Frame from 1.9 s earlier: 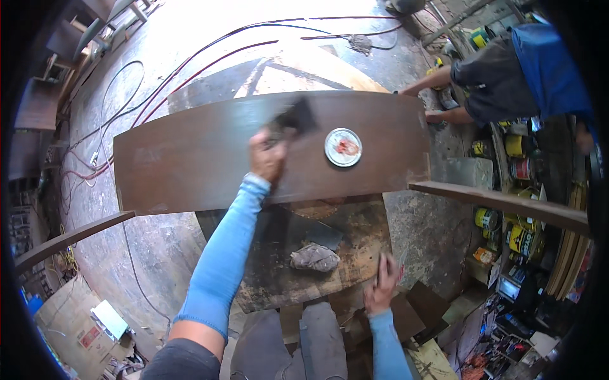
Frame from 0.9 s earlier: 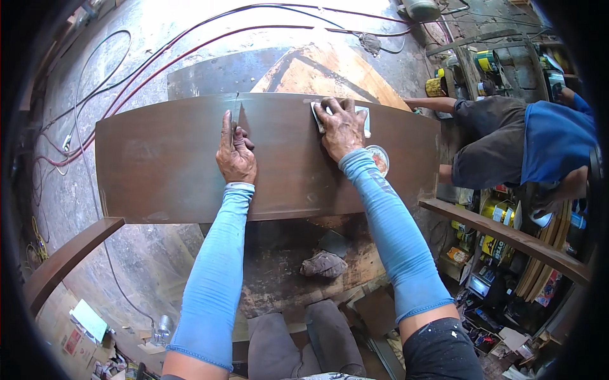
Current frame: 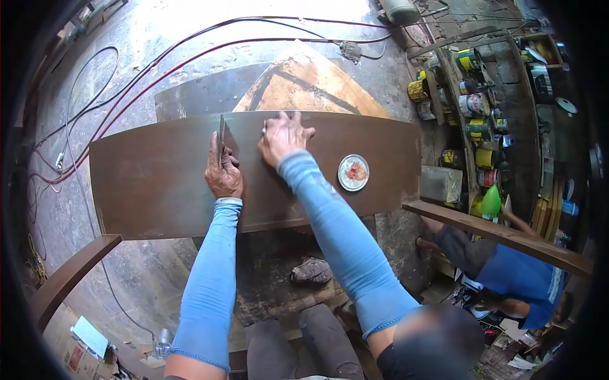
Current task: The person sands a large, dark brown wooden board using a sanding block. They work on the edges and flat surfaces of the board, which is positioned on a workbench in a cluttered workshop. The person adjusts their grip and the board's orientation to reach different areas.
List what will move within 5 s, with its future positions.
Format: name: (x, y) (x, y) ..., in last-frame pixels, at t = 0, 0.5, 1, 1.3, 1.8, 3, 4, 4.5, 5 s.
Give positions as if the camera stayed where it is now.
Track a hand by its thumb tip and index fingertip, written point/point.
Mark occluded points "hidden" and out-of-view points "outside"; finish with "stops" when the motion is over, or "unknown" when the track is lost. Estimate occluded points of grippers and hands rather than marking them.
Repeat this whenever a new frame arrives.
wide metal putty scraper: (222, 139) (220, 135) (218, 137) (223, 136) (219, 138) (217, 140) (214, 141) (217, 140) (240, 134)
folded gray sandpaper pad: (284, 129) (335, 131) (350, 130) (332, 131) (355, 128) (376, 134) (380, 139) (360, 139) (361, 257)
left hand: (227, 147)/(216, 131) (225, 146)/(216, 130) (223, 145)/(215, 129) (227, 146)/(219, 129) (223, 146)/(215, 130) (218, 147)/(210, 131) (217, 148)/(211, 131) (215, 151)/(212, 131) (234, 149)/(229, 122)
right hand: (266, 143)/(269, 129) (322, 140)/(313, 121) (338, 138)/(327, 121) (315, 136)/(323, 118) (340, 133)/(337, 118) (360, 139)/(359, 122) (366, 138)/(363, 123) (336, 127)/(340, 125) (347, 267)/(350, 242)

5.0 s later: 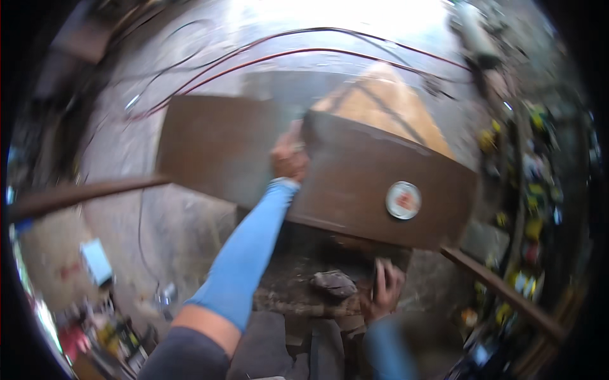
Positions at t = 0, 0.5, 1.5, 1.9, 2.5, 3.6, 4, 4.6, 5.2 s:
wide metal putty scraper: (301, 133) (291, 160) (242, 327) (226, 306) (109, 198) (117, 166) (118, 166) (120, 165) (115, 170)
folded gray sandpaper pad: (379, 279) (341, 336) (339, 332) (320, 323) (179, 192) (191, 108) (195, 108) (187, 108) (179, 109)
left hand: (292, 146)/(294, 120) (288, 172)/(285, 157) (242, 332)/(241, 327) (223, 307)/(224, 302) (108, 203)/(122, 187) (112, 174)/(121, 177) (115, 174)/(123, 174) (116, 173)/(125, 176) (112, 176)/(119, 174)
right hand: (362, 285)/(373, 262) (341, 345)/(335, 326) (332, 336)/(329, 326) (317, 326)/(320, 312) (185, 199)/(173, 180) (186, 116)/(184, 100) (190, 116)/(189, 100) (172, 114)/(177, 104) (184, 131)/(172, 131)

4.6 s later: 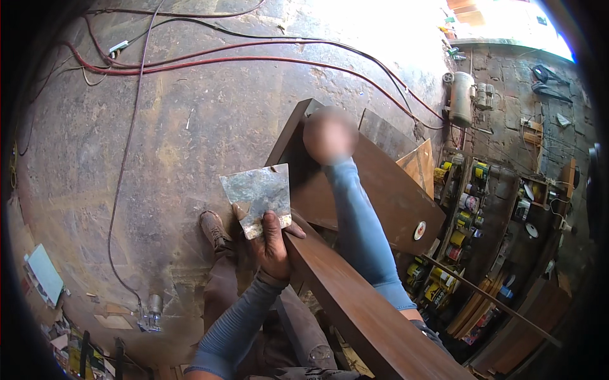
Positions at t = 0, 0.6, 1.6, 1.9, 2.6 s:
folded gray sandpaper pad: (337, 136) (328, 131) (331, 115) (338, 118) (328, 145)
left hand: (268, 216)/(287, 221) (265, 222)/(272, 217) (267, 219)/(271, 211) (268, 219)/(274, 214) (267, 216)/(277, 214)
right hand: (318, 132)/(319, 119) (326, 159)/(305, 150) (335, 138)/(309, 130) (341, 136)/(315, 123) (326, 170)/(303, 157)

